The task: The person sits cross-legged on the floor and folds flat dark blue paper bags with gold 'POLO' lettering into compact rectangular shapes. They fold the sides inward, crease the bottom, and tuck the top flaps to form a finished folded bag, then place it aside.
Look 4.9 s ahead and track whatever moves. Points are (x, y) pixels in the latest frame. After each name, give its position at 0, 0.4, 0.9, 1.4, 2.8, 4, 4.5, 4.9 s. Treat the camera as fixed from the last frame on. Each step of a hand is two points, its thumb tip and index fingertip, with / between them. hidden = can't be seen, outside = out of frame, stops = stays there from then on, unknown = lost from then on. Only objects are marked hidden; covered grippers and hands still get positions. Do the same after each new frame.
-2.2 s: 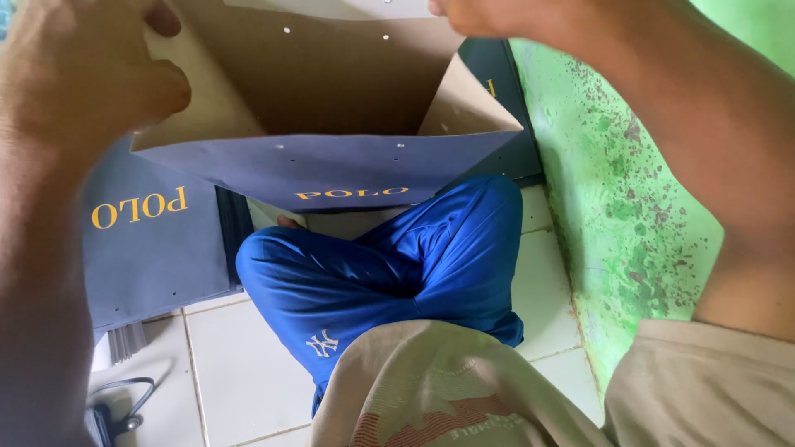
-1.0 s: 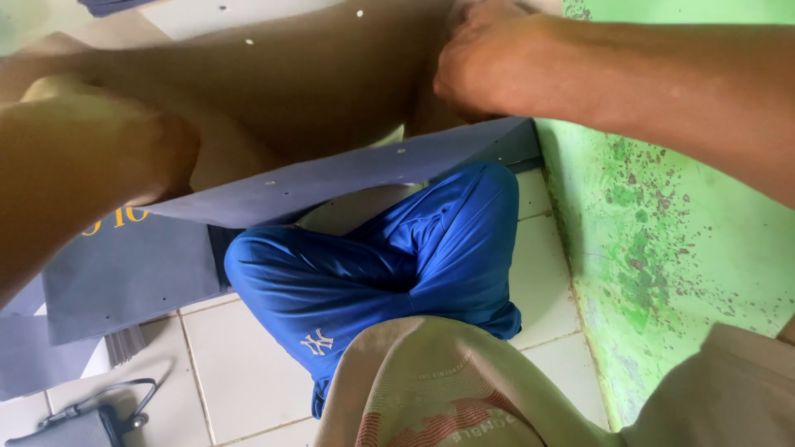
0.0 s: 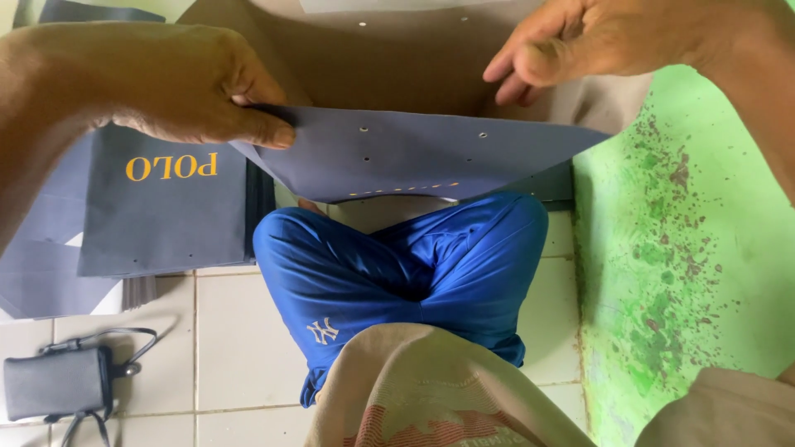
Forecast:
dark blue POLO paper bag: (404, 97) (405, 100) (389, 114) (389, 118) (404, 110) (396, 101) (382, 99) (391, 107)
left hand: (282, 135)/(216, 132) (267, 131)/(221, 126) (232, 144)/(259, 131) (241, 133)/(266, 134) (338, 176)/(305, 88) (401, 165)/(398, 151) (403, 161)/(408, 171) (407, 163)/(411, 175)
right hand: (524, 71)/(488, 78) (562, 170)/(516, 156) (556, 139)/(516, 136) (549, 121)/(517, 97) (564, 120)/(509, 105) (448, 170)/(448, 142) (493, 172)/(499, 130) (566, 116)/(561, 113)

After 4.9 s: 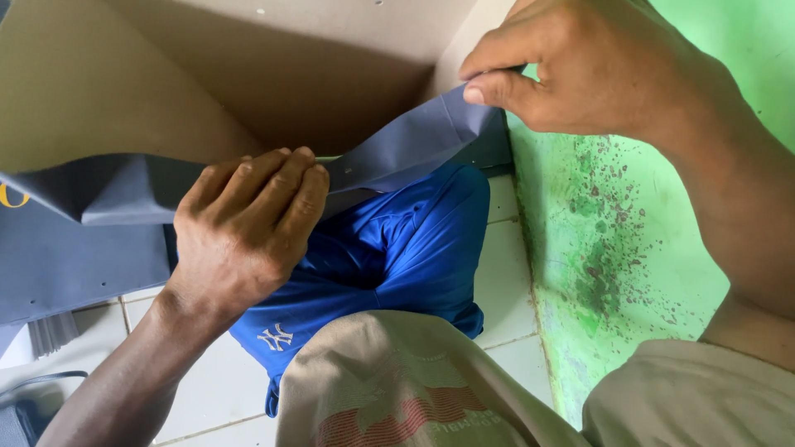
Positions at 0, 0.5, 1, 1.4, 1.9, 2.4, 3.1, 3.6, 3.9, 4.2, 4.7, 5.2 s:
dark blue POLO paper bag: (280, 99) (279, 105) (272, 110) (285, 102) (302, 98) (321, 100) (322, 101) (315, 97) (324, 95) (341, 76) (326, 78) (319, 80)
left hand: (311, 162)/(317, 174) (302, 168)/(309, 182) (298, 168)/(307, 176) (314, 169)/(326, 180) (236, 150)/(233, 183) (259, 157)/(233, 196) (267, 163)/(228, 201) (247, 156)/(180, 194) (259, 193)/(205, 201) (289, 205)/(255, 205) (236, 56)/(271, 48) (146, 146)/(167, 131)
right hand: (475, 90)/(470, 87) (471, 128)/(443, 97) (407, 150)/(417, 139) (381, 163)/(386, 168) (386, 139)/(405, 156) (346, 163)/(351, 170) (325, 168)/(355, 179) (467, 98)/(462, 126) (455, 101)/(434, 115) (328, 171)/(302, 180) (386, 142)/(363, 179) (487, 14)/(455, 38)

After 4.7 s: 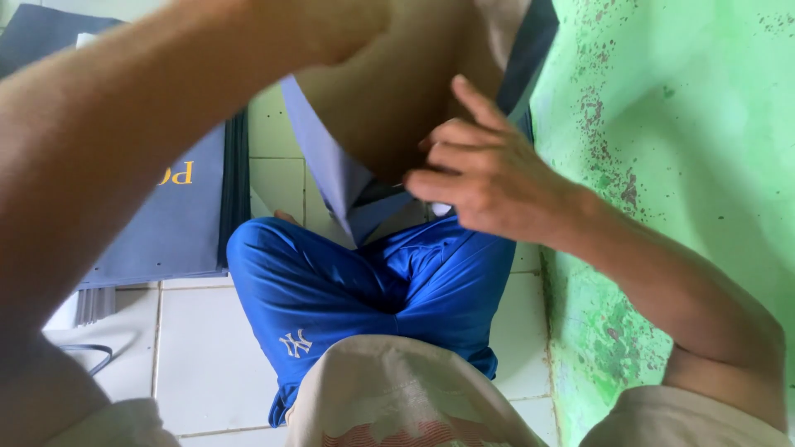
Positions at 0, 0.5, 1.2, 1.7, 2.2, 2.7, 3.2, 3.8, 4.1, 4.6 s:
dark blue POLO paper bag: (404, 99) (390, 105) (378, 94) (383, 77) (381, 80) (362, 90) (363, 104) (380, 118) (381, 123) (366, 132)
left hand: (342, 73)/(365, 72) (254, 131)/(267, 125) (380, 124)/(353, 128) (359, 64)/(350, 30) (272, 49)/(254, 48) (251, 69)/(258, 63) (236, 112)/(231, 94) (219, 119)/(237, 105) (229, 136)/(235, 111) (261, 166)/(275, 147)
right hand: (441, 158)/(417, 185) (536, 72)/(508, 87) (498, 29)/(470, 15) (481, 54)/(469, 28) (536, 12)/outside (514, 65)/(508, 64) (507, 104)/(472, 80) (528, 106)/(495, 95) (528, 115)/(498, 95) (518, 126)/(498, 123)

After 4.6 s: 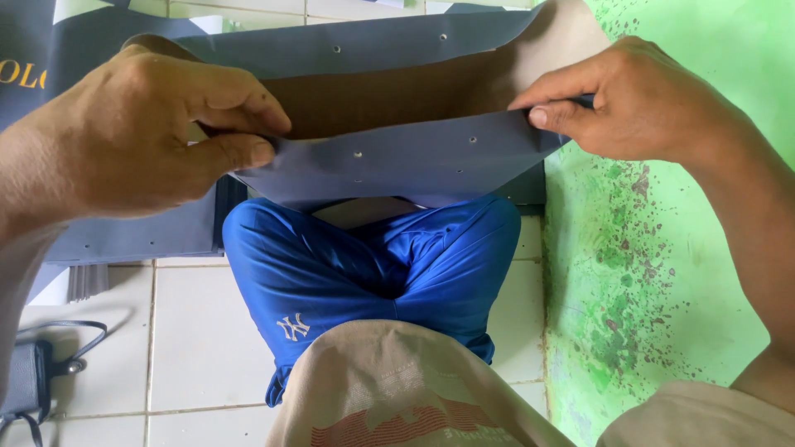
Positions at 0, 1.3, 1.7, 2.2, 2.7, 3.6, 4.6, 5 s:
dark blue POLO paper bag: (379, 118) (378, 110) (372, 94) (380, 98) (379, 99) (398, 96) (395, 99) (397, 103)
left hand: (265, 154)/(281, 134) (257, 119)/(279, 106) (387, 166)/(367, 95) (379, 157)/(363, 99) (379, 162)/(364, 104) (364, 133)/(365, 162) (276, 118)/(302, 152) (263, 137)/(288, 166)
right hand: (540, 116)/(518, 112) (499, 140)/(487, 156) (506, 144)/(465, 125) (547, 138)/(482, 103) (559, 133)/(493, 94) (451, 145)/(453, 160) (540, 109)/(524, 137) (505, 115)/(518, 140)

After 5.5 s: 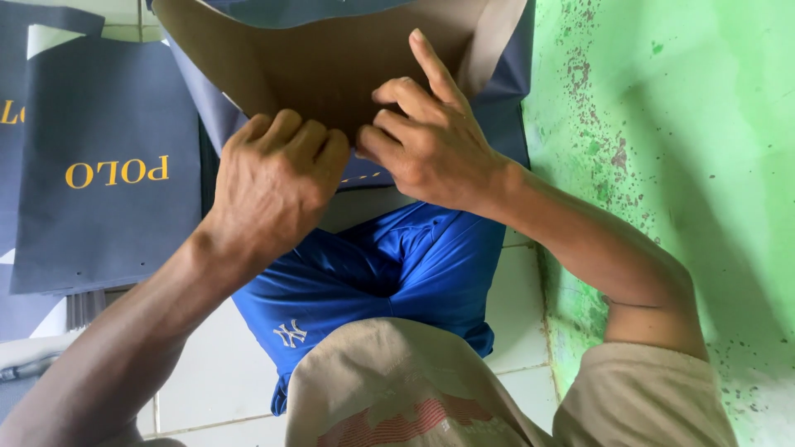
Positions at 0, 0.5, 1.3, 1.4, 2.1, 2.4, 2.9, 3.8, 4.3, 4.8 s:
dark blue POLO paper bag: (354, 89) (351, 87) (373, 77) (380, 72) (343, 48) (342, 60) (343, 65) (321, 80) (322, 90) (318, 94)
left hand: (312, 129)/(313, 168) (301, 129)/(272, 168) unknown
right hand: (354, 128)/(386, 142) (475, 79)/(469, 93) (391, 139)/(379, 157) (388, 143)/(389, 156) (499, 9)/(471, 31) (473, 8)/(456, 26) (437, 114)/(404, 34) (406, 123)/(405, 87) (415, 122)/(432, 121) (422, 120)/(438, 126)

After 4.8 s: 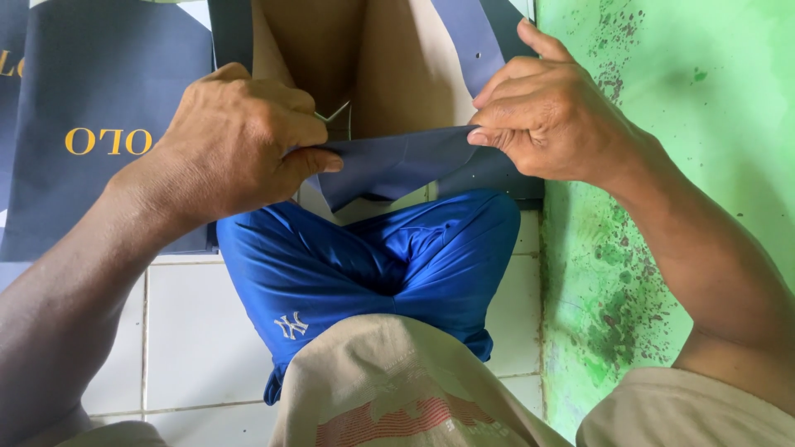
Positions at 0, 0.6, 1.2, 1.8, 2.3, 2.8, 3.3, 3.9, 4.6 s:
dark blue POLO paper bag: (363, 93) (374, 97) (382, 110) (389, 109) (382, 103) (374, 103) (351, 105) (371, 96) (402, 77)
left hand: (334, 154)/(299, 149) (348, 159)/(334, 160) (383, 183)/(366, 199) (402, 181)/(374, 203) (380, 175)/(343, 189) (404, 158)/(386, 179) (411, 169)/(388, 169) (397, 158)/(355, 176) (348, 137)/(340, 150)
right hand: (468, 132)/(484, 141) (469, 142)/(483, 147) (451, 177)/(459, 178) (425, 189)/(441, 196) (458, 164)/(470, 161) (432, 167)/(447, 167) (433, 155)/(444, 157) (460, 148)/(463, 154) (494, 111)/(504, 101)

